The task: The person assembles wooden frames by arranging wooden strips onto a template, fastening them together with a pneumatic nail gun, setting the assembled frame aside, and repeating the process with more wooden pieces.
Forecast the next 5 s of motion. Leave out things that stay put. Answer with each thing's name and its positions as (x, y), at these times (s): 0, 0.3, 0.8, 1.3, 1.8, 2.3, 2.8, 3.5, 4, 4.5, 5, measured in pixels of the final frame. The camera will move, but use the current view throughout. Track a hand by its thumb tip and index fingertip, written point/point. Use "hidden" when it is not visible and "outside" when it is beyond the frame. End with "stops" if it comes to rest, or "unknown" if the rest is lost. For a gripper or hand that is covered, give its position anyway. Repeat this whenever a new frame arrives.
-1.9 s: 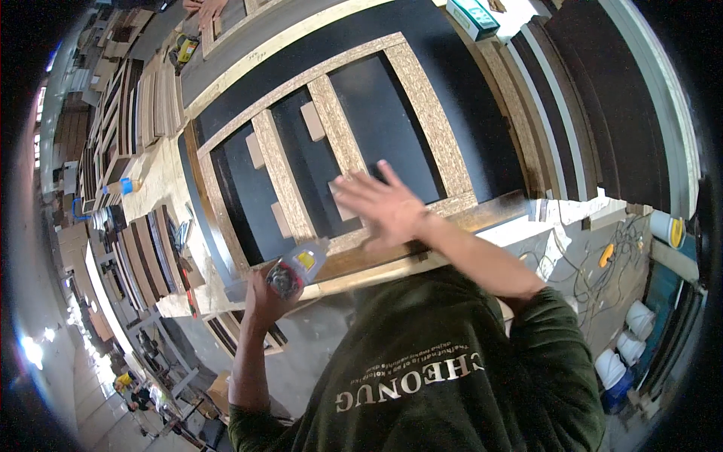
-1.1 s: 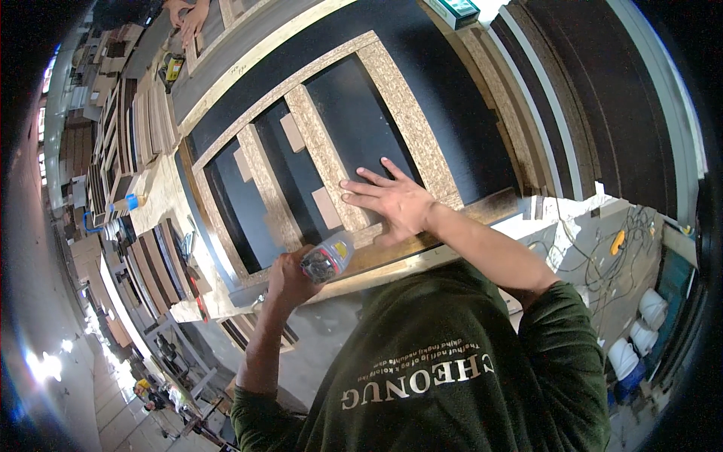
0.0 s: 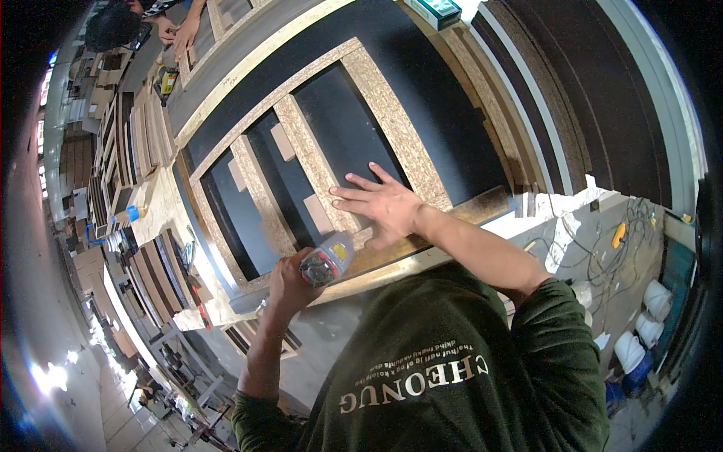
grey pneumatic nail gun: (328, 261) (333, 255) (350, 254) (388, 222) (389, 222) (397, 222) (371, 241) (215, 311) (162, 222) (184, 194) (185, 195)
left hand: (324, 278)/(318, 257) (327, 273)/(319, 253) (351, 275)/(332, 251) (394, 242)/(383, 219) (395, 241)/(387, 217) (403, 242)/(395, 215) (382, 259)/(375, 239) (217, 323)/(208, 312) (162, 236)/(158, 223) (182, 208)/(180, 200) (184, 209)/(180, 202)
right hand: (373, 244)/(340, 203) (376, 243)/(342, 200) (448, 217)/(427, 166) (444, 211)/(424, 162) (443, 210)/(422, 162) (440, 211)/(421, 163) (441, 208)/(422, 160) (267, 142)/(259, 113) (239, 150)/(239, 132) stops

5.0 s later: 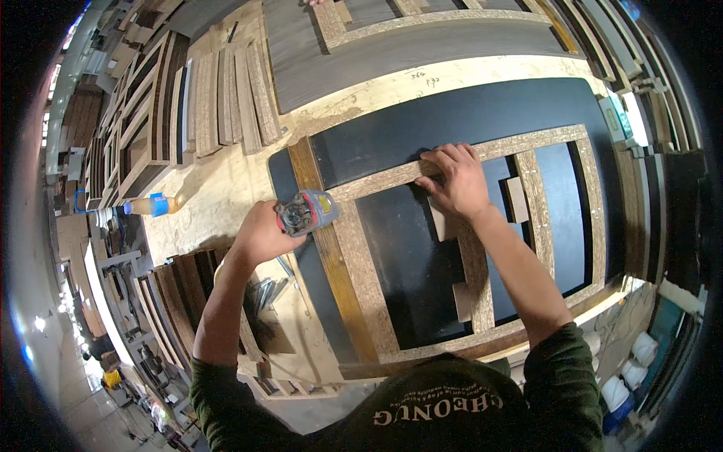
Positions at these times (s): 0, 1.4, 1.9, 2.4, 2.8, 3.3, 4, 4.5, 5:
grey pneumatic nail gun: (306, 212) (341, 268) (411, 210) (404, 171) (401, 175) (410, 176) (421, 168) (416, 171) (458, 155)
left hand: (304, 235)/(291, 220) (344, 292)/(338, 270) (410, 239)/(397, 217) (407, 194)/(391, 180) (400, 202)/(384, 181) (410, 200)/(396, 181) (420, 191)/(408, 177) (415, 194)/(405, 177) (458, 181)/(453, 161)
right hand: (422, 178)/(428, 156) (427, 173)/(426, 144) (533, 150)/(533, 121) (537, 148)/(542, 129) (538, 149)/(543, 129) (537, 148)/(542, 129) (535, 148)/(540, 129) (535, 148)/(539, 130) (552, 140)/(555, 116)

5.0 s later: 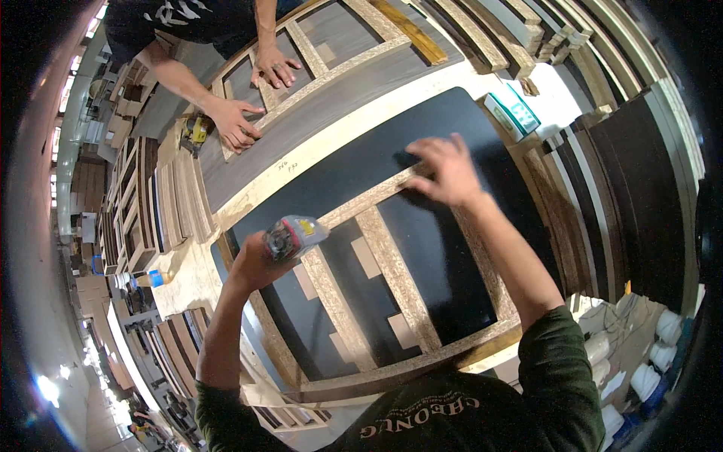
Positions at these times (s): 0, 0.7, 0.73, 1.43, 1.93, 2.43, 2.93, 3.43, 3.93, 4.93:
grey pneumatic nail gun: (294, 237) (328, 216) (328, 216) (327, 215) (327, 214) (332, 206) (348, 225) (410, 167) (412, 162) (419, 156)
left hand: (295, 257)/(290, 243) (328, 234)/(322, 225) (328, 234)/(322, 225) (326, 236)/(322, 223) (329, 233)/(325, 222) (333, 229)/(330, 215) (349, 255)/(329, 248) (406, 191)/(401, 182) (409, 184)/(402, 173) (419, 179)/(407, 174)
right hand: (415, 182)/(419, 152) (449, 167)/(445, 148) (449, 166)/(445, 148) (450, 165)/(447, 150) (450, 166)/(446, 151) (445, 164)/(440, 148) (461, 161)/(452, 144) (453, 181)/(441, 153) stops

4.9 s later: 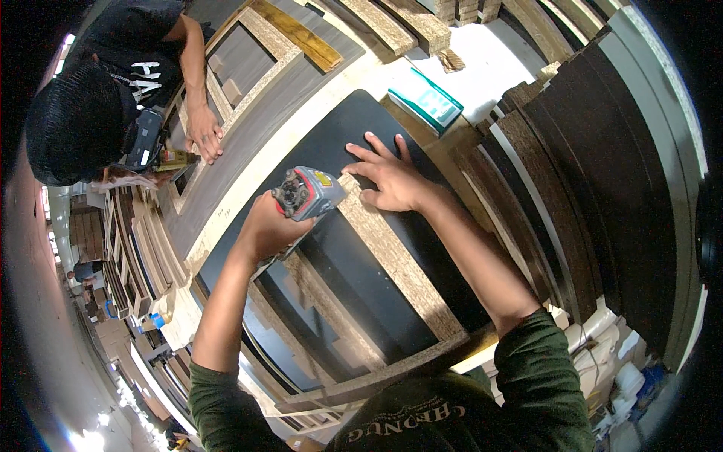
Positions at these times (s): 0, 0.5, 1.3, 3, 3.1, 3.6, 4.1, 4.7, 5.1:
grey pneumatic nail gun: (308, 193) (254, 332) (246, 387) stops
assembled wooden frame: (316, 307) (316, 307) (308, 316) (185, 442) outside outside (279, 437) outside outside
left hand: (314, 218)/(305, 212) (261, 352)/(247, 338) (276, 354)/(260, 356) outside outside/(253, 451) (317, 443)/(323, 443) (324, 429)/(330, 429) (296, 432)/(296, 421) (320, 446)/(324, 440)
right hand: (365, 196)/(351, 171) (372, 188)/(352, 149) (426, 267)/(449, 240) (274, 363)/(260, 335) (239, 436)/(216, 414) (275, 427)/(276, 422) (288, 408)/(289, 405) outside (321, 449)/(317, 447)

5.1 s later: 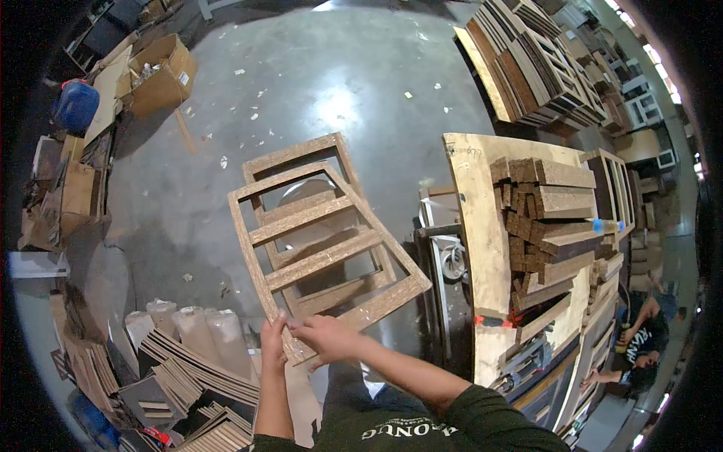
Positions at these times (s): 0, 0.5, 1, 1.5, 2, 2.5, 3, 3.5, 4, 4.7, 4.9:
assembled wooden frame: (316, 246) (314, 254) (325, 220) (336, 226) (327, 223) (331, 238) (334, 253) (338, 267) stops
left hand: (279, 309)/(282, 307) (300, 336)/(294, 333) (285, 290)/(284, 286) (323, 313)/(303, 288) (328, 298)/(326, 277) (408, 368)/(409, 357) (436, 439)/(432, 433) (503, 406)/(517, 397) (511, 388)/(525, 377) outside outside
right hand: (314, 358)/(300, 330) (409, 283)/(416, 275) (400, 258)/(409, 253) (388, 321)/(397, 307) (391, 405)/(394, 390) (414, 439)/(415, 433) outside outside outside outside outside

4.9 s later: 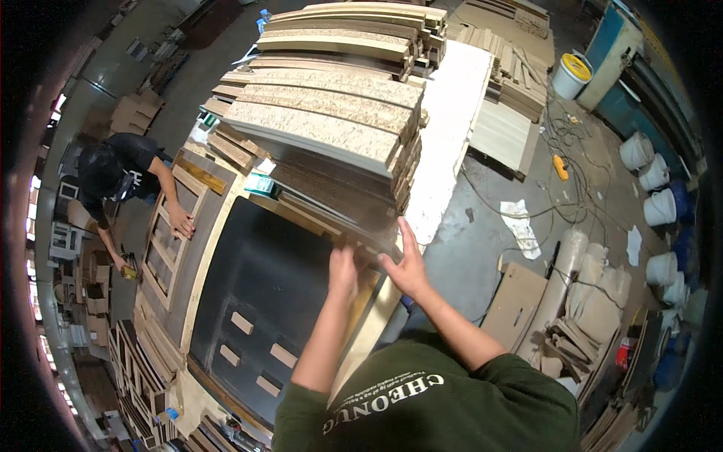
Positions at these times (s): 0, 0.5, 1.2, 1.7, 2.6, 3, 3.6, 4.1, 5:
short chipboard strip: (333, 229) (311, 224) (249, 353) (251, 356) (239, 355) stops
short chipboard strip with grey edge: (341, 221) (315, 227) (259, 316) (257, 337) (264, 328) stops
pair of long wooden strips: hidden hidden hidden hidden hidden (352, 32) (339, 37) (443, 88) (315, 390)
left hand: (347, 242)/(350, 234) (338, 250)/(343, 244) (287, 361)/(264, 365) (280, 365)/(258, 363) (278, 339)/(255, 338) (368, 286)/(342, 278) (370, 288)/(345, 277) (369, 273)/(355, 271) (310, 392)/(305, 389)
right hand: (382, 255)/(401, 218) (368, 275)/(367, 245) (279, 314)/(280, 291) (283, 336)/(272, 309) (419, 240)/(416, 234) (428, 102)/(432, 89) (413, 72)/(420, 50) (533, 182)/(507, 186) (428, 359)/(411, 337)

